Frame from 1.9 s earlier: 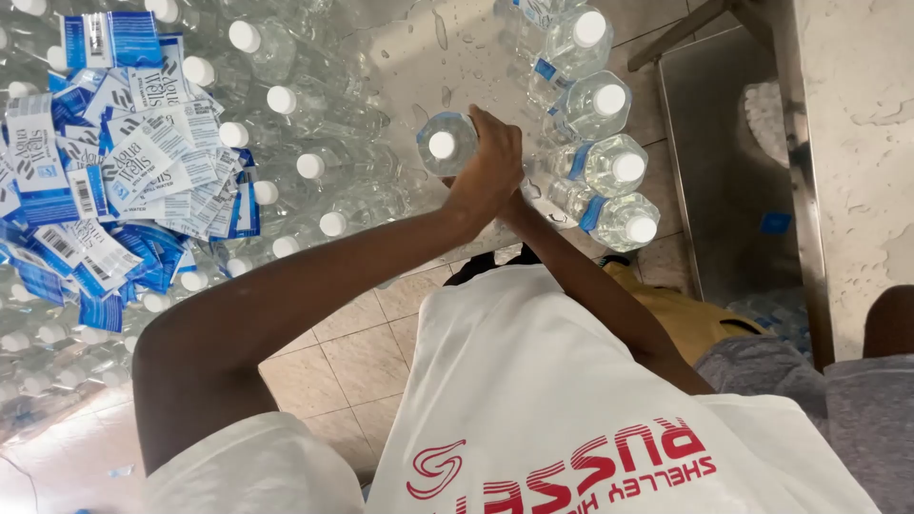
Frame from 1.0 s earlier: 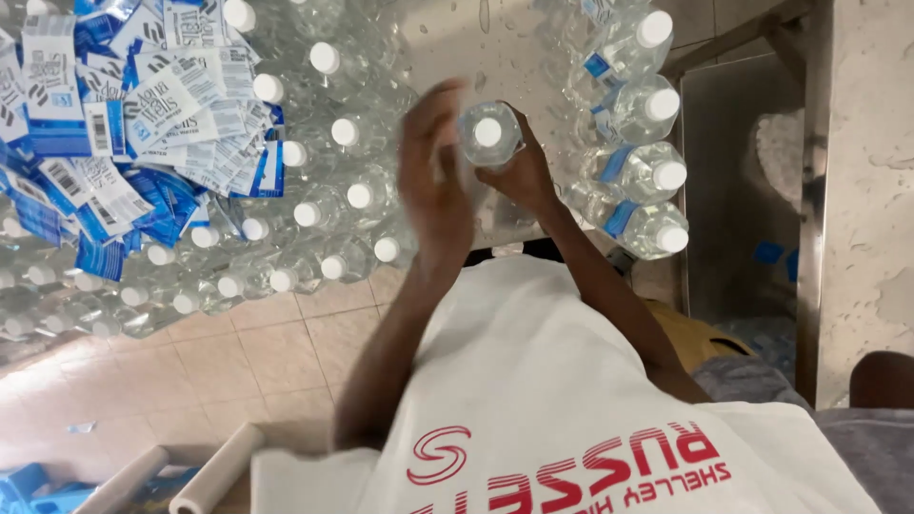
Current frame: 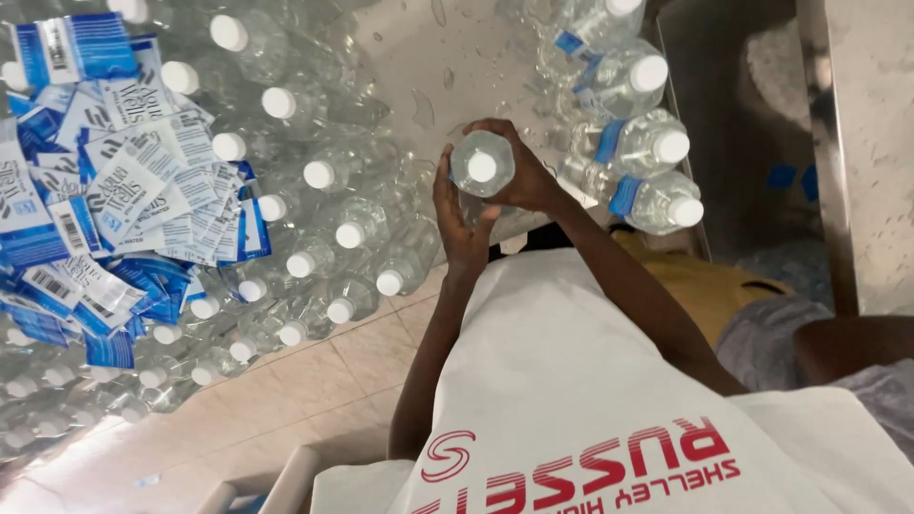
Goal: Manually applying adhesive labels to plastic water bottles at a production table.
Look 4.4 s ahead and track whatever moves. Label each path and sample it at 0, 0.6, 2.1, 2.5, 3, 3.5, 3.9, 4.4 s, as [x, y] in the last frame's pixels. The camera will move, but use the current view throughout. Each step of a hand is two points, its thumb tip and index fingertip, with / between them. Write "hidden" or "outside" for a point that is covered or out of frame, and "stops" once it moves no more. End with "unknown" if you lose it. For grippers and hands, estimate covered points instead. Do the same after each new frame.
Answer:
left hand: [500, 208]/[439, 155] [477, 208]/[469, 200] [510, 181]/[441, 141] [509, 177]/[433, 141] [515, 187]/[430, 140] [512, 168]/[462, 117] [512, 168]/[457, 119] [518, 165]/[454, 143]
right hand: [474, 196]/[476, 125] [469, 195]/[478, 121] [506, 179]/[484, 113] [517, 162]/[484, 121] [505, 142]/[501, 137] [504, 139]/[500, 137] [505, 127]/[497, 131] [474, 191]/[486, 101]

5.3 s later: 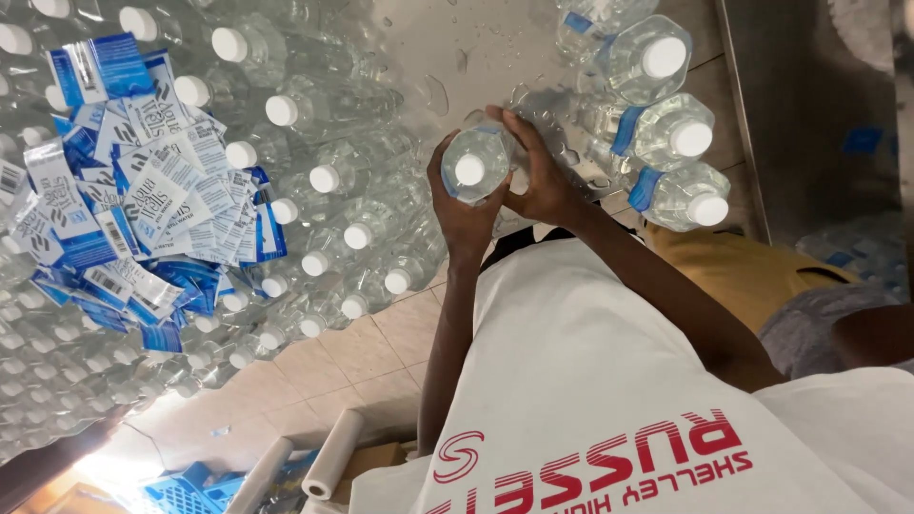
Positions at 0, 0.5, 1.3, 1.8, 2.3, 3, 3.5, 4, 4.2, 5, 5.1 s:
labeled clear water bottle: [477, 161] [477, 162] [471, 165] [474, 165] [472, 166] [472, 163] [473, 168] [485, 167] [491, 163] [485, 142] [477, 143]
left hand: [512, 175]/[444, 136] [516, 176]/[451, 131] [507, 180]/[439, 132] [511, 183]/[436, 139] [506, 179]/[433, 140] [512, 175]/[438, 138] [498, 190]/[431, 144] [460, 194]/[452, 184] [461, 189]/[462, 186] [440, 165]/[436, 141] [440, 162]/[424, 136]
right hand: [478, 190]/[503, 111] [486, 178]/[493, 123] [480, 198]/[479, 125] [475, 193]/[489, 127] [474, 189]/[481, 123] [475, 187]/[484, 120] [481, 205]/[490, 106] [473, 198]/[476, 123] [462, 198]/[460, 132] [468, 195]/[498, 133] [463, 206]/[505, 142]

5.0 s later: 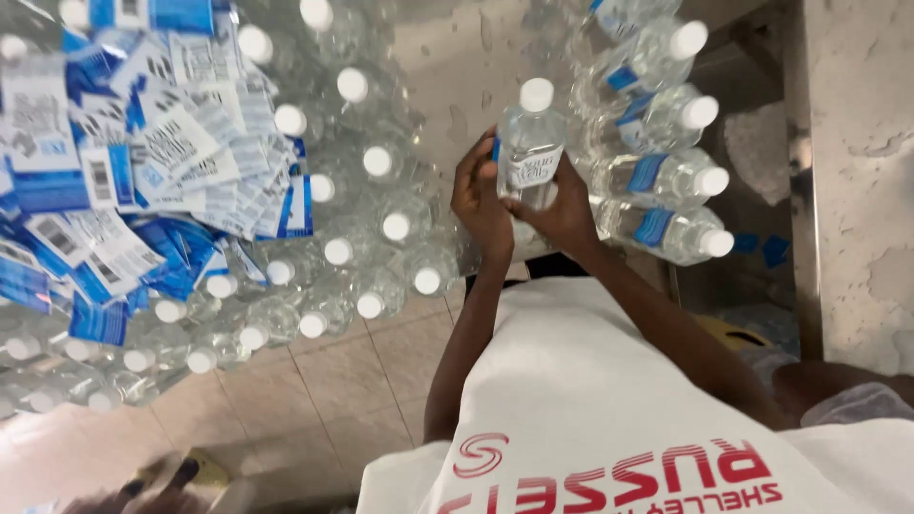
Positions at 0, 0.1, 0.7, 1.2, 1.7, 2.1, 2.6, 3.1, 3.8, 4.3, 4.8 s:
labeled clear water bottle: [530, 153] [530, 149] [533, 139] [517, 144] [524, 143] [510, 142] [523, 146] [516, 161] [508, 157] [525, 153] [535, 166]
left hand: [491, 164]/[489, 143] [498, 158]/[484, 133] [478, 123]/[487, 113] [562, 154]/[484, 119] [575, 169]/[489, 111] [555, 163]/[489, 125] [514, 159]/[481, 121] [461, 176]/[463, 158] [525, 174]/[476, 132] [476, 173]/[470, 139] [493, 174]/[494, 170]
right hand: [500, 202]/[533, 152] [504, 206]/[544, 158] [514, 202]/[570, 148] [519, 189]/[571, 145] [527, 191]/[575, 145] [520, 190]/[566, 143] [509, 194]/[560, 144] [512, 219]/[548, 163] [510, 218]/[545, 158] [525, 219]/[548, 160] [528, 223]/[544, 175]

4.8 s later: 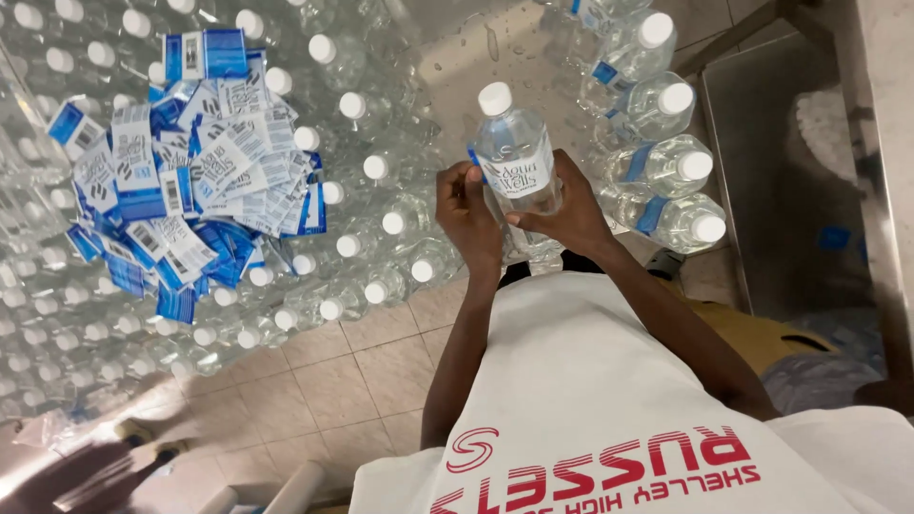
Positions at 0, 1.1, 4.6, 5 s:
labeled clear water bottle: [516, 158] [507, 177] hidden outside
blue and white sleeve label: [226, 160] [226, 160] [226, 160] [231, 141]
left hand: [472, 168]/[475, 165] [487, 173]/[493, 166] [201, 267]/[207, 244] [230, 164]/[193, 124]
right hand: [513, 212]/[530, 167] [511, 206]/[540, 142] unknown

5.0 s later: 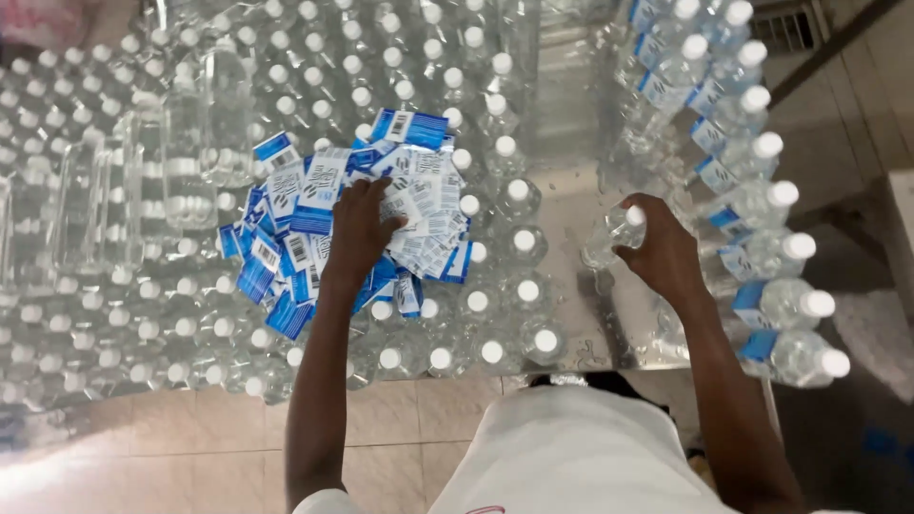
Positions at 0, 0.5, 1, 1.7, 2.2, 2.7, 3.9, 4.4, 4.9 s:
clear water bottle with white cap: [614, 236] [640, 262] stops
blue and white sleeve label: [411, 204] [421, 213] [570, 302] [621, 333] [620, 323] [623, 315] [677, 327] [686, 344] [652, 315]
left hand: [403, 222]/[391, 185] [428, 203]/[423, 192] [535, 275]/[546, 294] [589, 265]/[589, 317] [590, 256]/[616, 298] [598, 282]/[604, 265] [644, 310]/[641, 275] [648, 327]/[662, 290] [647, 320]/[642, 265]
right hand: [615, 254]/[626, 204] [604, 283]/[646, 218] [586, 281]/[588, 289] [604, 349]/[624, 304] [622, 329]/[633, 319] [636, 320]/[633, 318] [695, 303]/[681, 302] [712, 306]/[694, 312] [688, 323]/[651, 312]

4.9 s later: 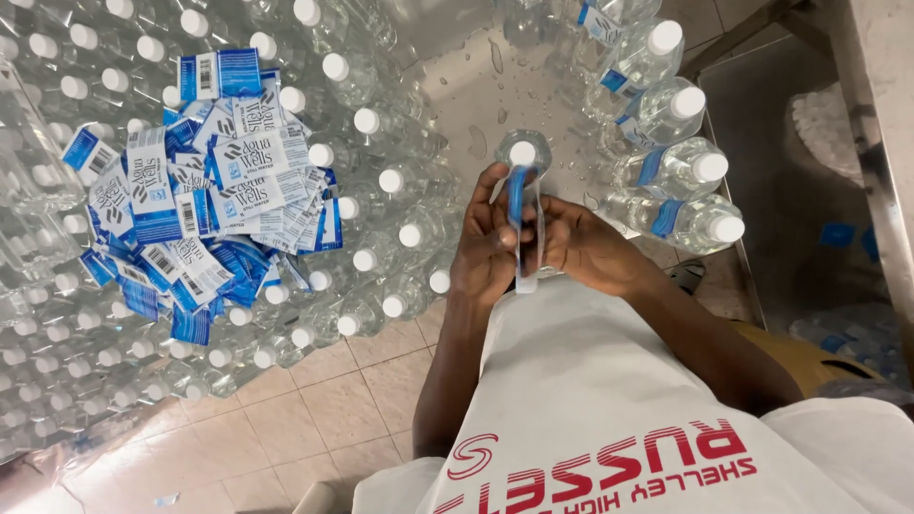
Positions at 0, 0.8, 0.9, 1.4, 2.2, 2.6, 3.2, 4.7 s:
blue and white sleeve label: [524, 226] [509, 144] [508, 137] [502, 157] [509, 147] [523, 142] [514, 146] [519, 172]
left hand: [510, 238]/[501, 171] [526, 162]/[495, 179] [520, 151]/[495, 168] [463, 159]/[469, 135] [490, 168]/[495, 124] [497, 160]/[500, 128] [500, 172]/[495, 122] [493, 163]/[487, 132]
right hand: [552, 231]/[522, 222] [541, 179]/[536, 183] [539, 169]/[534, 175] [534, 172]/[534, 169] [520, 177]/[524, 166] [544, 167]/[519, 138] [543, 161]/[513, 131] [546, 153]/[518, 128]

